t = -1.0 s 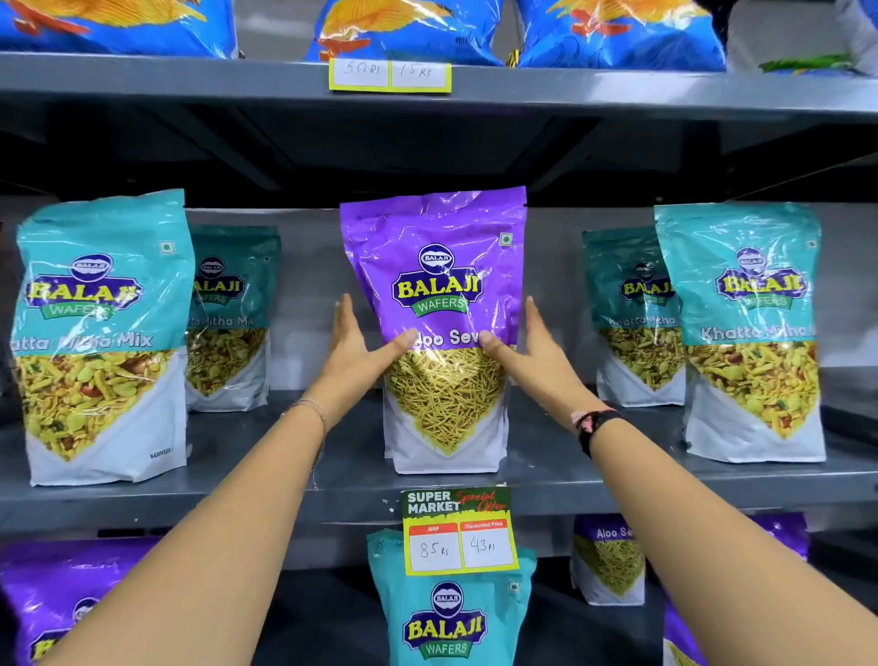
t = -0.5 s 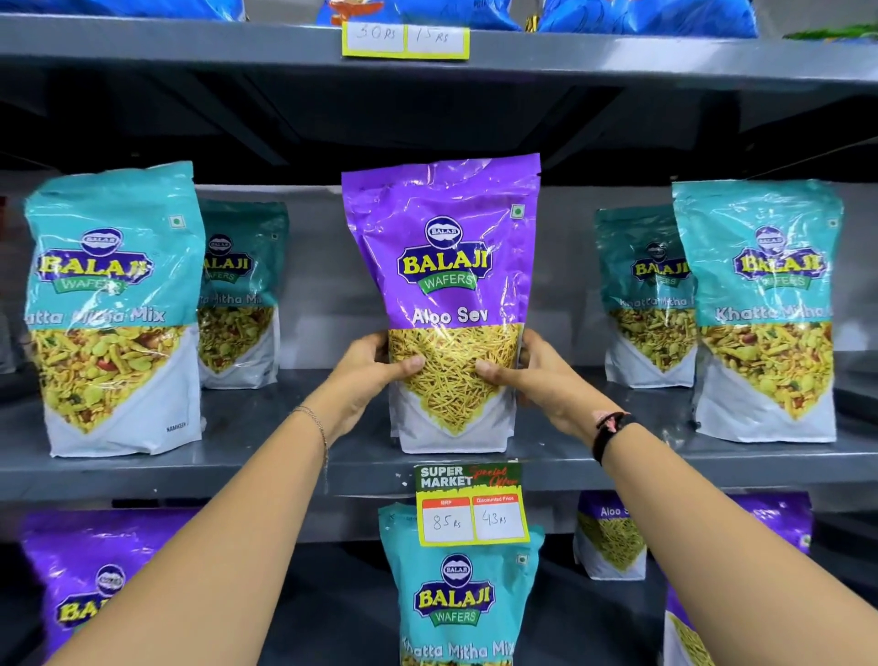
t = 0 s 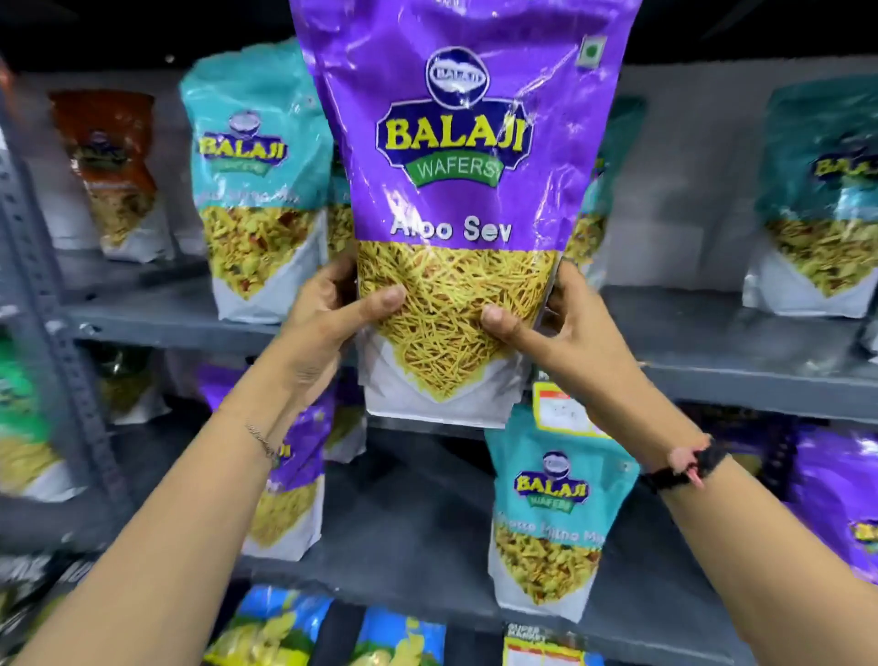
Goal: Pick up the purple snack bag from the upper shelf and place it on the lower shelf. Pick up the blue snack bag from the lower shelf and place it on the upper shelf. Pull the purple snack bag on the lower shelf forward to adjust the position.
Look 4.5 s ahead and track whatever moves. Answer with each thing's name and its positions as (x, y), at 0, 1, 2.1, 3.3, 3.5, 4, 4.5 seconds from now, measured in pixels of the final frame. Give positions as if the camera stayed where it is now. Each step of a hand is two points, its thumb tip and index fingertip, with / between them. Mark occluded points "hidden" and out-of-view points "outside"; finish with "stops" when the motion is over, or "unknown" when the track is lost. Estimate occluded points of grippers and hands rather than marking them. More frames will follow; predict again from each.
purple Aloo Sev snack bag: (453, 199) (402, 455) (434, 472) stops
teal Khatta Mitha Mix snack bag: (551, 511) (551, 511) (548, 502) (634, 199) (631, 132) (591, 190) (575, 334)
left hand: (412, 301)/(407, 258) (382, 514)/(381, 481) (528, 560)/(502, 494) (606, 303)/(539, 257) (573, 203)/(553, 187) (558, 237)/(530, 224) (499, 307)/(480, 264)
right hand: (473, 313)/(499, 263) (417, 516)/(437, 477) (565, 569)/(600, 506) (672, 331)/(698, 267) (672, 228)/(687, 201) (616, 261)/(626, 237) (581, 359)/(616, 297)

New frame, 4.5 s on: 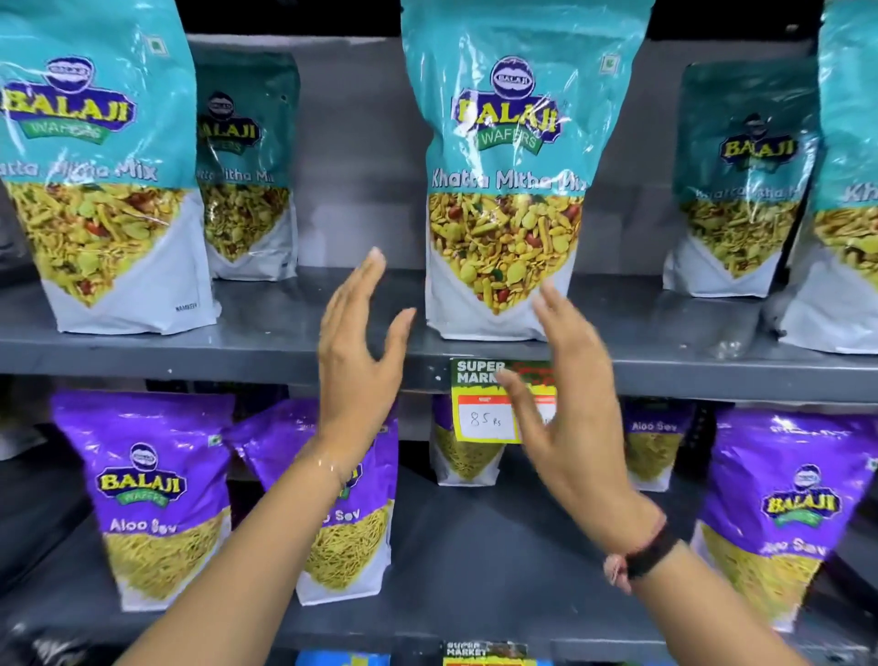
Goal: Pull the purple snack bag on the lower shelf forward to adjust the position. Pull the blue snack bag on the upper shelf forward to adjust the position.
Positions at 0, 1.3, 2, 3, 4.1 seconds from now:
purple Aloo Sev snack bag: (350, 508) (392, 492) (481, 503) (490, 520) (490, 520)
teal Khatta Mitha Mix snack bag: (505, 165) (505, 165) (505, 165) (505, 165) (524, 161)
left hand: (405, 305)/(380, 255) (362, 584)/(353, 531) (452, 589)/(440, 541) (411, 276)/(370, 227) (465, 326)/(454, 279)
right hand: (496, 362)/(531, 289) (412, 574)/(432, 523) (505, 591)/(518, 539) (583, 269)/(616, 227) (556, 326)/(546, 280)

